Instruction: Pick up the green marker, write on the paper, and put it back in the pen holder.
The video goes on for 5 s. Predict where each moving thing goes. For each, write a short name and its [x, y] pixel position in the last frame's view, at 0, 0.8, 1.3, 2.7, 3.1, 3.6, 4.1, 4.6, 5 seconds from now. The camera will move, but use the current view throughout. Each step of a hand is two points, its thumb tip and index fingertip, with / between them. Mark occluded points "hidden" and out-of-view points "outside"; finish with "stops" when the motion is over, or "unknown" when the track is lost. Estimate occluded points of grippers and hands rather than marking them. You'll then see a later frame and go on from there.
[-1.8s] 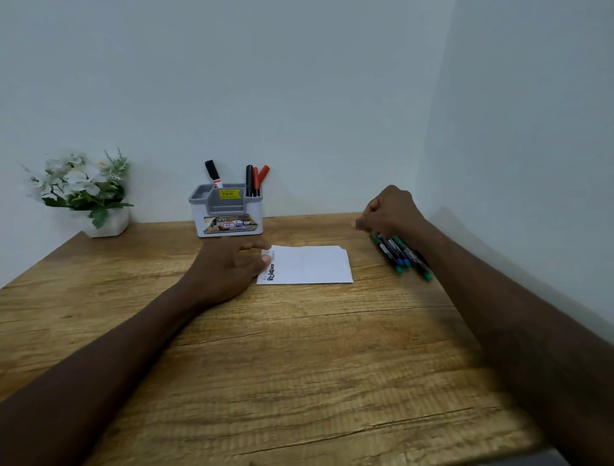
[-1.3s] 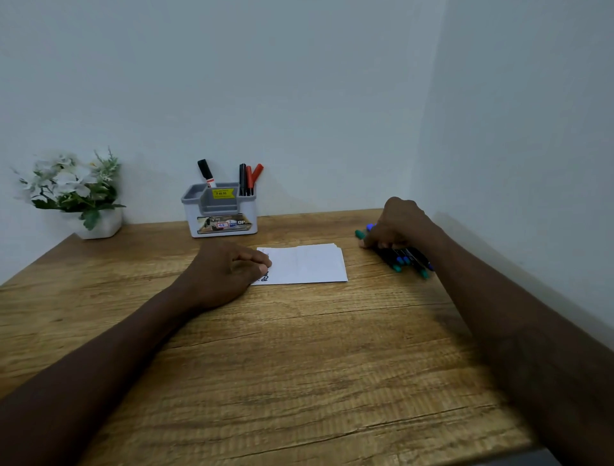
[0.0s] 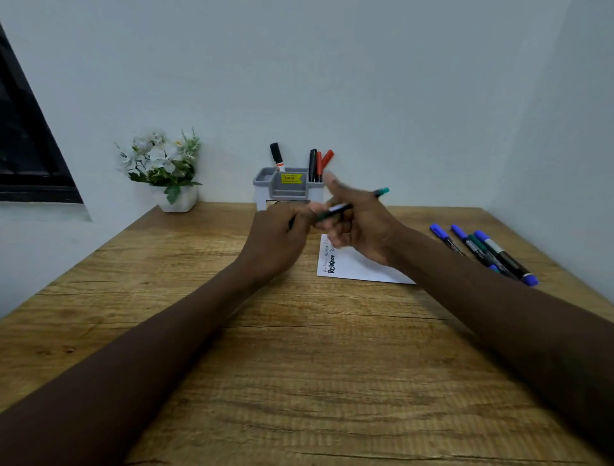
thin green-capped marker: [338, 208] [371, 217] [367, 226] [365, 224] [365, 224] [366, 222] [365, 221] [367, 219] [372, 212]
left hand: [317, 203]/[321, 234] [323, 256]/[307, 250] [321, 266]/[310, 254] [320, 266]/[303, 258] [319, 265]/[305, 256] [321, 266]/[306, 255] [320, 265]/[305, 255] [321, 266]/[307, 257] [315, 215]/[317, 246]
right hand: [328, 176]/[316, 214] [345, 243]/[341, 243] [345, 255]/[346, 260] [343, 250]/[346, 256] [344, 251]/[350, 258] [345, 248]/[349, 254] [343, 245]/[348, 252] [344, 244]/[347, 250] [341, 222]/[349, 218]

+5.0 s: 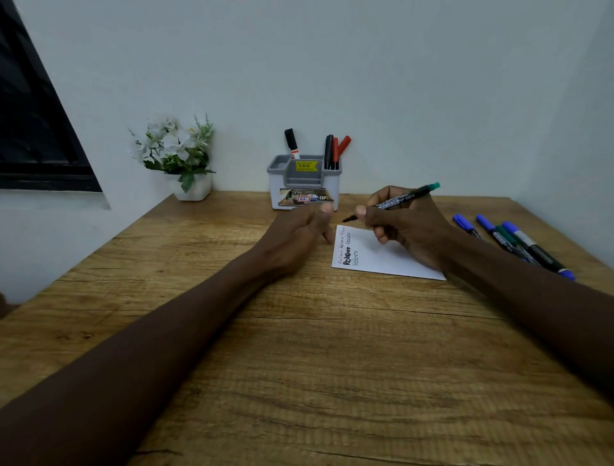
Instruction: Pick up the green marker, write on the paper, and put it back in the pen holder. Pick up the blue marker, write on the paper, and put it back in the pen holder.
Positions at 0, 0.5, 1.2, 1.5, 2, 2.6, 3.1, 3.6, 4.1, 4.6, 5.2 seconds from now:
thin green-capped marker: [393, 202] [369, 205] [342, 226] [332, 226] [349, 176] [298, 115] [282, 146] stops
thin blue-capped marker: [467, 228] [467, 228] [467, 228] [467, 228] [467, 228] [467, 228] [467, 228] [467, 228] [467, 228] [473, 234] [480, 242]
left hand: [332, 204]/[334, 236] [334, 219]/[338, 218] [326, 212]/[338, 199] [329, 209]/[334, 193] [335, 230]/[334, 223] [348, 249]/[349, 237] [348, 249]/[349, 238] [349, 250]/[351, 236] [349, 254]/[357, 243] [368, 260]/[374, 248] [370, 259]/[376, 247]
right hand: [359, 212]/[368, 208] [385, 198]/[372, 199] [347, 222]/[346, 229] [338, 224]/[326, 228] [346, 176]/[343, 150] [297, 115]/[310, 78] [282, 144]/[287, 122] [308, 148]/[311, 140] [364, 214]/[365, 213] [427, 224]/[429, 224] [475, 233]/[503, 222]

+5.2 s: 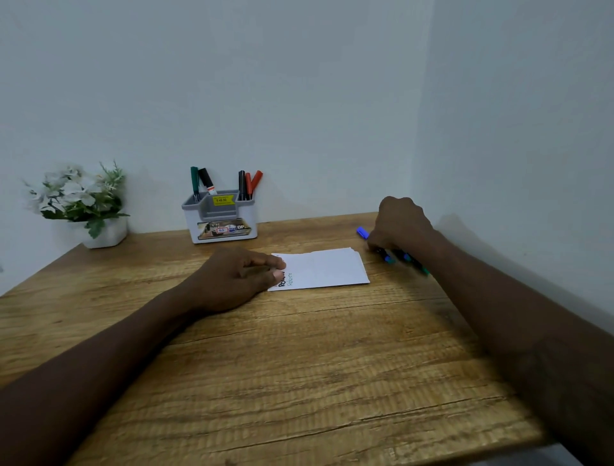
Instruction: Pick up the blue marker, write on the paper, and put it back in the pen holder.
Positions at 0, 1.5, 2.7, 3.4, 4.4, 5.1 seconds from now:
thin blue-capped marker: [375, 246] [336, 211] [301, 228] stops
left hand: [281, 272]/[287, 261] [244, 212]/[240, 247] [274, 279]/[252, 272] [275, 279]/[253, 271] [274, 279]/[258, 271] [273, 278]/[262, 271]
right hand: [370, 239]/[386, 226] [306, 219]/[303, 235] [284, 258]/[289, 262] [288, 255]/[293, 260] stops

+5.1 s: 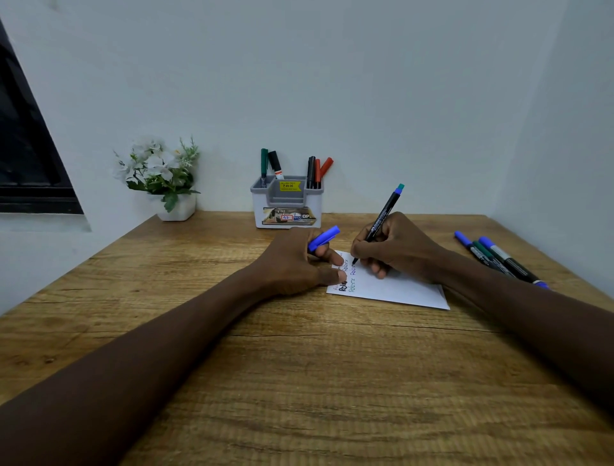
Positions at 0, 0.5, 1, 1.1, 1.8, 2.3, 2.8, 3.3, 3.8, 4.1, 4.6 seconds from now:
thin blue-capped marker: [379, 223] [380, 223] [388, 210] [391, 207] [376, 222] [346, 235] [342, 233] [352, 209] [310, 151] [286, 140] [268, 169]
left hand: [341, 277]/[329, 269] [339, 277]/[324, 267] [330, 227]/[338, 257] [330, 234]/[336, 254] [330, 237]/[336, 252] [329, 235]/[330, 255] [332, 234]/[328, 247] [336, 253]/[326, 250] [338, 265]/[341, 257] stops
right hand: [356, 249]/[361, 256] [357, 249]/[360, 256] [355, 221]/[362, 219] [368, 206]/[363, 213] [386, 216]/[381, 218] [362, 232]/[355, 234] [351, 228]/[357, 250] [357, 213]/[349, 211] [309, 162]/[333, 111] [284, 146]/[306, 108] [272, 174]/[274, 155]

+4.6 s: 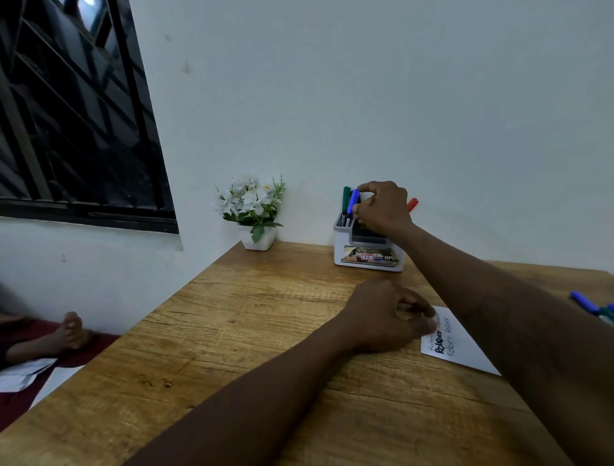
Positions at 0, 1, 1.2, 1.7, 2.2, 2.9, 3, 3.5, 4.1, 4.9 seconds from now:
thin blue-capped marker: [587, 305] [587, 305] [587, 305] [587, 305] [602, 324] [570, 301] [534, 282] [431, 261] [440, 284] [521, 254]
left hand: [434, 321]/[430, 309] [429, 317]/[432, 306] [426, 315]/[430, 306] [442, 325]/[446, 315] [446, 324]/[447, 313] [431, 326]/[439, 317] [420, 328]/[428, 320] [412, 267]/[414, 282] [420, 272]/[407, 308] [402, 251]/[390, 290]
right hand: [355, 212]/[356, 193] [440, 260]/[432, 253] [458, 285]/[454, 282] [572, 310]/outside [583, 325]/outside [572, 303]/[608, 301] [546, 284]/[568, 297] [435, 255]/[439, 264] [431, 274]/[421, 313] [478, 245]/[458, 268]

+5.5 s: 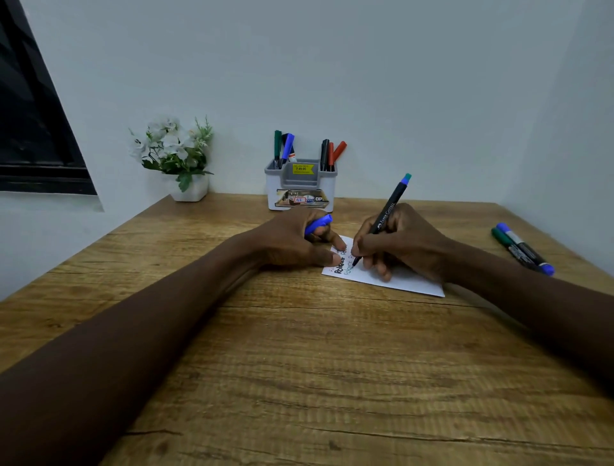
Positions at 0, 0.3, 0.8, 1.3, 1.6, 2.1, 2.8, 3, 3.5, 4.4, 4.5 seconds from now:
thin blue-capped marker: [383, 219] [389, 224] [388, 225] [388, 223] [388, 223] [388, 222] [390, 220] [390, 220] [391, 217] [374, 211] [354, 218]
left hand: [338, 259]/[340, 246] [335, 255]/[335, 241] [334, 257]/[335, 242] [337, 258]/[341, 245] [334, 258]/[337, 244] [336, 260]/[338, 244] [337, 259]/[336, 244] [337, 259]/[337, 241] [337, 258]/[331, 250] [339, 217]/[344, 221] [339, 215]/[341, 231]
right hand: [359, 249]/[361, 256] [362, 255]/[363, 262] [361, 256]/[363, 263] [363, 254]/[364, 262] [361, 252]/[363, 260] [362, 252]/[366, 260] [363, 249]/[365, 258] [363, 249]/[366, 256] [363, 246]/[366, 254] [379, 209]/[374, 212] [368, 216]/[367, 220]

